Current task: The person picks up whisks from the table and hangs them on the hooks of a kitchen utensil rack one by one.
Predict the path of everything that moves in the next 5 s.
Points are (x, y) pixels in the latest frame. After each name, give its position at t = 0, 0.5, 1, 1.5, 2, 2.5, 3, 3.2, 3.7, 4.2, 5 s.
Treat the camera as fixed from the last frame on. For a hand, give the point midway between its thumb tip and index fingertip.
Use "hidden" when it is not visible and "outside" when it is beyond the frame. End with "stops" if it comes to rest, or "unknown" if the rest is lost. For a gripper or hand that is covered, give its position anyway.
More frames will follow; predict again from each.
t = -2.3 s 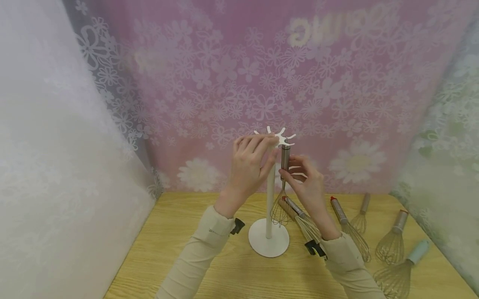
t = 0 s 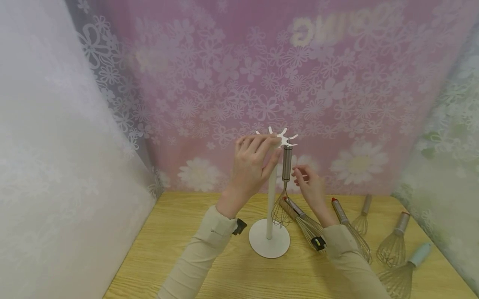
right hand: (298, 169) (296, 178) (291, 187) (287, 198) (288, 202) (287, 206) (284, 208) (284, 208) (288, 206) (291, 202) (293, 193)

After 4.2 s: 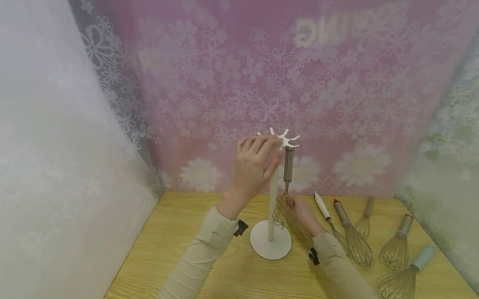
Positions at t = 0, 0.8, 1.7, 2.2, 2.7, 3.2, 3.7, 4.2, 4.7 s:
wooden-handled whisk: (300, 223) (305, 217) (307, 212) (308, 211) (310, 207) (312, 202) (317, 195) (320, 190) (322, 183)
right hand: (293, 203) (295, 194) (302, 191) (304, 193) (307, 188) (312, 184) (320, 175) (322, 168) (324, 163)

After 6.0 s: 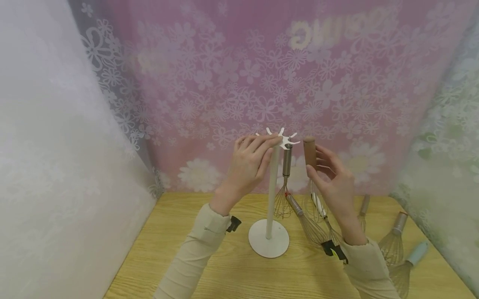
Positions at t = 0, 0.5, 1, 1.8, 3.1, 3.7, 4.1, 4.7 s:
wooden-handled whisk: (312, 176) (310, 174) (305, 174) (300, 173) (293, 171) stops
right hand: (315, 157) (313, 155) (307, 155) (302, 154) stops

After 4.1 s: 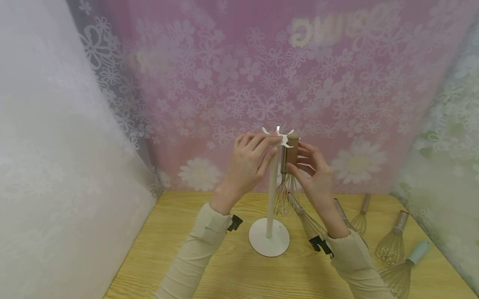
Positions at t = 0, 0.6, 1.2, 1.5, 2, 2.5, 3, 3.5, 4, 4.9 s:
right hand: (297, 154) (301, 153) (307, 152) (309, 152) (312, 153) (314, 154) (314, 157) (312, 162) (310, 167) (303, 175)

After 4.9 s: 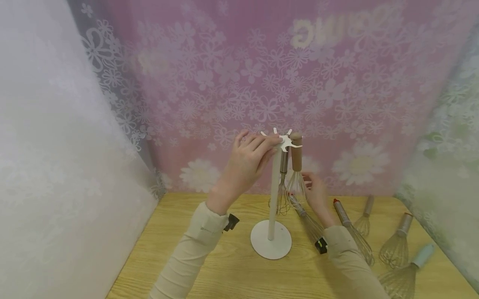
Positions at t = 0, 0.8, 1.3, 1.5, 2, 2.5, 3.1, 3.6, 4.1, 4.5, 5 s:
red-capped steel whisk: (306, 218) (306, 218) (306, 218) (306, 218) (304, 218) (303, 219) (304, 218) (305, 213) (306, 211) (309, 210) (311, 208)
right hand: (305, 176) (298, 188) unknown

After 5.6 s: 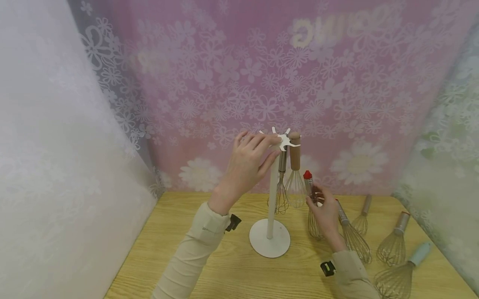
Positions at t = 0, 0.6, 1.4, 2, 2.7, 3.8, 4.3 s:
red-capped steel whisk: (312, 203) (315, 201) (318, 196) (319, 189) (319, 185) (315, 181) (311, 179)
right hand: (314, 190) (317, 187) (322, 183) (324, 175) (325, 172) (319, 167) (313, 165)

